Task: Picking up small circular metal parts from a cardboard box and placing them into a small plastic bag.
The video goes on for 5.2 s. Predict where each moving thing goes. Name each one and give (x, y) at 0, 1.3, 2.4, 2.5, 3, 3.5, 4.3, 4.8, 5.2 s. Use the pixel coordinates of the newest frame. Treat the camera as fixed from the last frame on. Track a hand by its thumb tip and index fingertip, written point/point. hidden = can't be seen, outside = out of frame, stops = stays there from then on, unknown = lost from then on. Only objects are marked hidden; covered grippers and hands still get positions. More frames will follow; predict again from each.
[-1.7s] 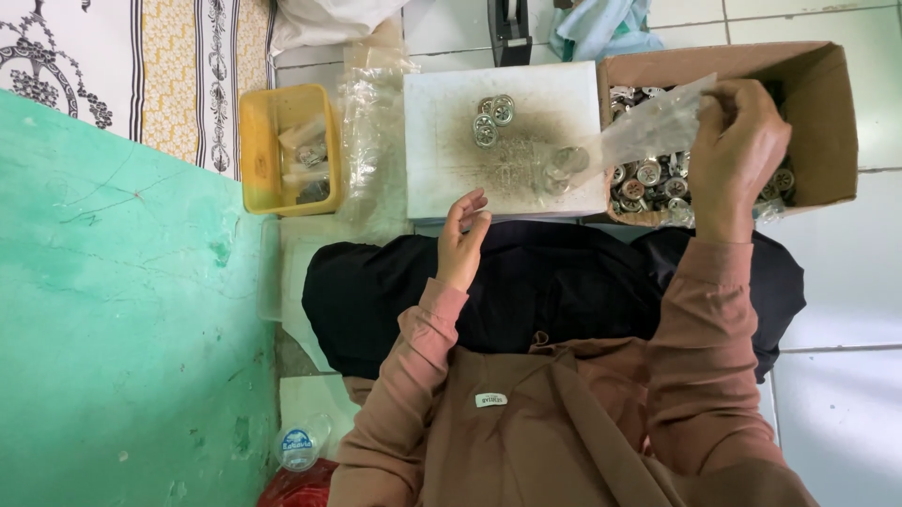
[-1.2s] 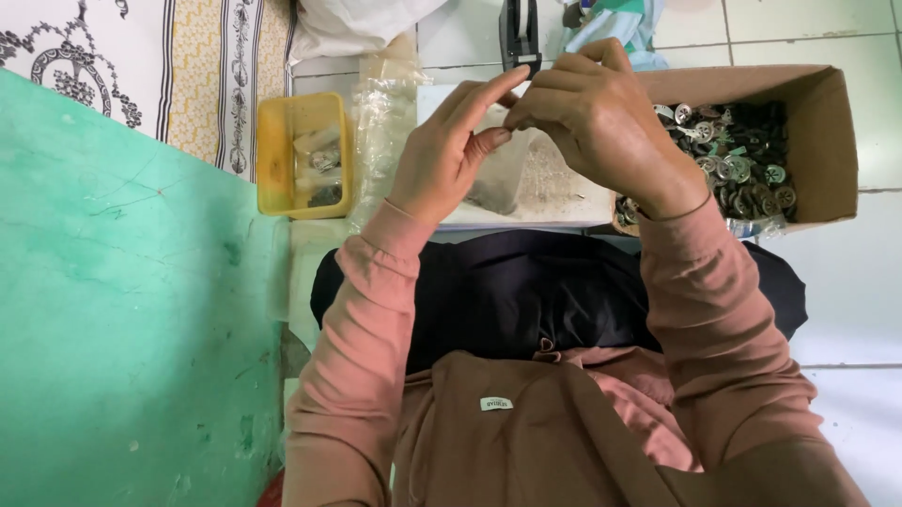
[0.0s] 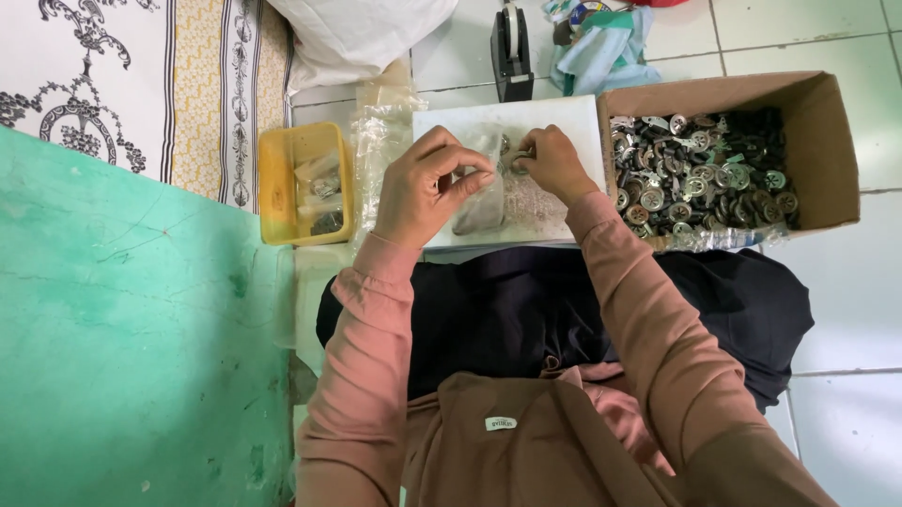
small clear plastic bag: (481, 183) (450, 180) (455, 172) (452, 170) (455, 184) (447, 169) (453, 186) (444, 171) (464, 186)
round metal part: (490, 168) (490, 168) (496, 179) (495, 175) (459, 143) hidden hidden hidden hidden
round metal part: (502, 145) hidden hidden hidden hidden hidden (456, 149) hidden hidden
left hand: (490, 165)/(490, 168) (450, 157)/(435, 157) (449, 156)/(449, 160) (447, 159)/(447, 162) (443, 164)/(448, 164) (442, 160)/(448, 165) (445, 169)/(444, 174) (399, 191)/(380, 165) (440, 215)/(436, 187)
right hand: (519, 162)/(524, 151) (454, 124)/(438, 105) (497, 189)/(501, 165) (496, 188)/(501, 167) (455, 142)/(440, 129) (489, 143)/(474, 129) (457, 144)/(453, 136) (447, 124)/(455, 125) (462, 146)/(461, 146)

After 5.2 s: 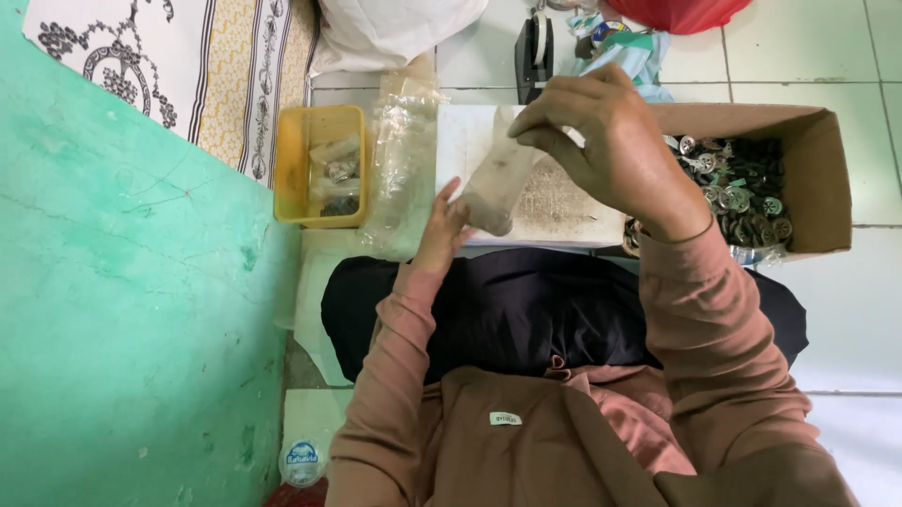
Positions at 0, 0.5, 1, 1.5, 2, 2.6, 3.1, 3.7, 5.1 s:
small clear plastic bag: (499, 176) (543, 178) (561, 175) (561, 177) (547, 183) (554, 171) (548, 173) (539, 185) (537, 195)
left hand: (465, 205)/(458, 179) (500, 221)/(486, 192) (550, 247)/(551, 208) (572, 248)/(564, 210) (544, 133)/(536, 123) (557, 167)/(566, 155) (556, 159)/(553, 124) (532, 152)/(534, 147) (529, 166)/(528, 155)
right hand: (517, 130)/(518, 129) (604, 117)/(594, 114) (592, 103)/(594, 81) (592, 142)/(616, 102) (552, 202)/(556, 164) (555, 122)/(583, 108) (556, 105)/(566, 105) (547, 181)/(553, 172) (554, 171)/(560, 159)

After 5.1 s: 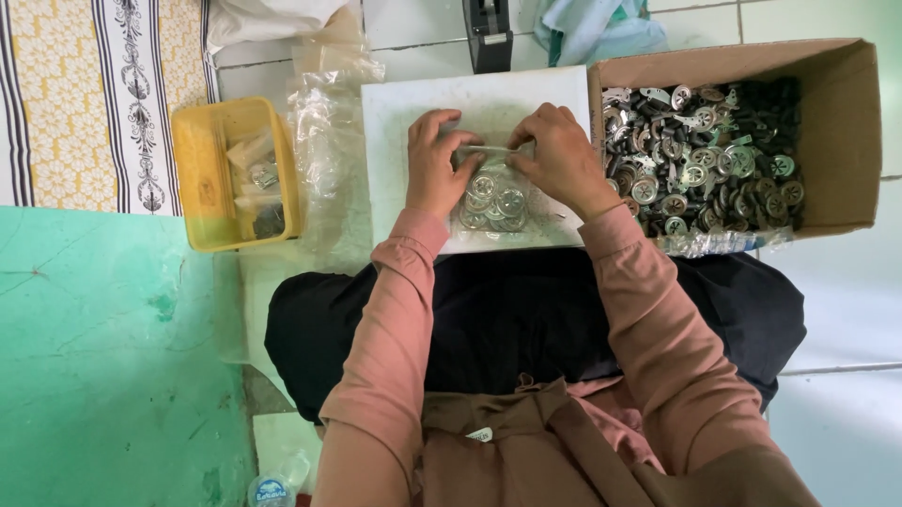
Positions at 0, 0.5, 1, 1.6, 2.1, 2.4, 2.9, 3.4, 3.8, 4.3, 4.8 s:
small clear plastic bag: (492, 190) (494, 184) (489, 182) (491, 175) (489, 171) (487, 175) (488, 178) (488, 185) (487, 181) (483, 181) (455, 212)
piece of clear tape: hidden hidden hidden hidden hidden (495, 39) (481, 35) (492, 166) hidden hidden hidden
left hand: (481, 153)/(476, 142) (483, 153)/(471, 157) (476, 152)/(480, 142) (468, 166)/(480, 158) (463, 161)/(476, 152) (460, 165)/(476, 154) (462, 171)/(476, 155) (473, 173)/(477, 167) (466, 172)/(474, 168) (467, 184)/(476, 171) (480, 246)/(435, 192)
right hand: (510, 160)/(515, 145) (512, 141)/(517, 140) (510, 149)/(508, 135) (529, 52)/(528, 41) (500, 2)/(504, 8) (497, 49)/(519, 19) (492, 44)/(490, 38) (503, 168)/(501, 167) (499, 169)/(513, 138) (487, 165)/(504, 154) (443, 210)/(449, 191)

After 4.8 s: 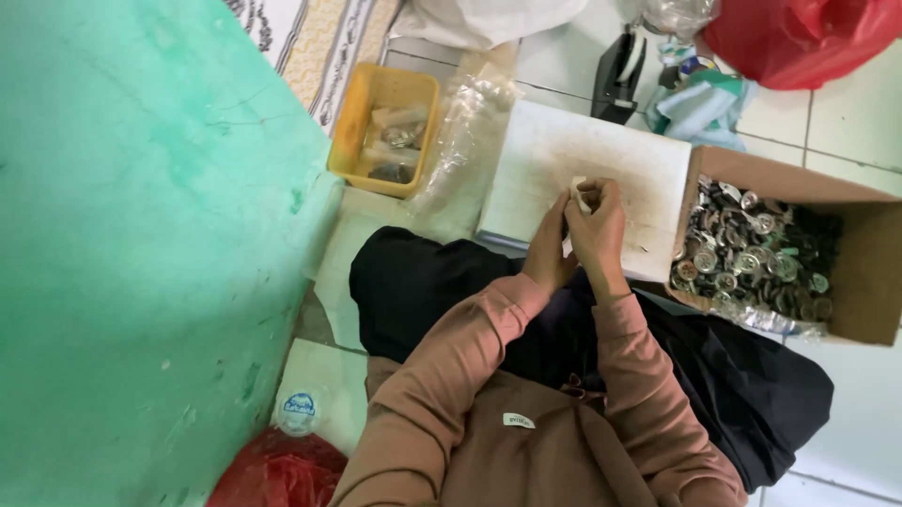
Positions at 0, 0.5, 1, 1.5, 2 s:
small clear plastic bag: (576, 208) (509, 214) (492, 226) (386, 129) (395, 134)
left hand: (580, 246)/(564, 188) (507, 212)/(517, 218) (488, 234)/(463, 209) (372, 130)/(354, 99) (382, 155)/(396, 145)
right hand: (572, 201)/(583, 188) (520, 197)/(529, 177) (508, 225)/(518, 206) (405, 140)/(416, 106) (423, 158)/(421, 140)

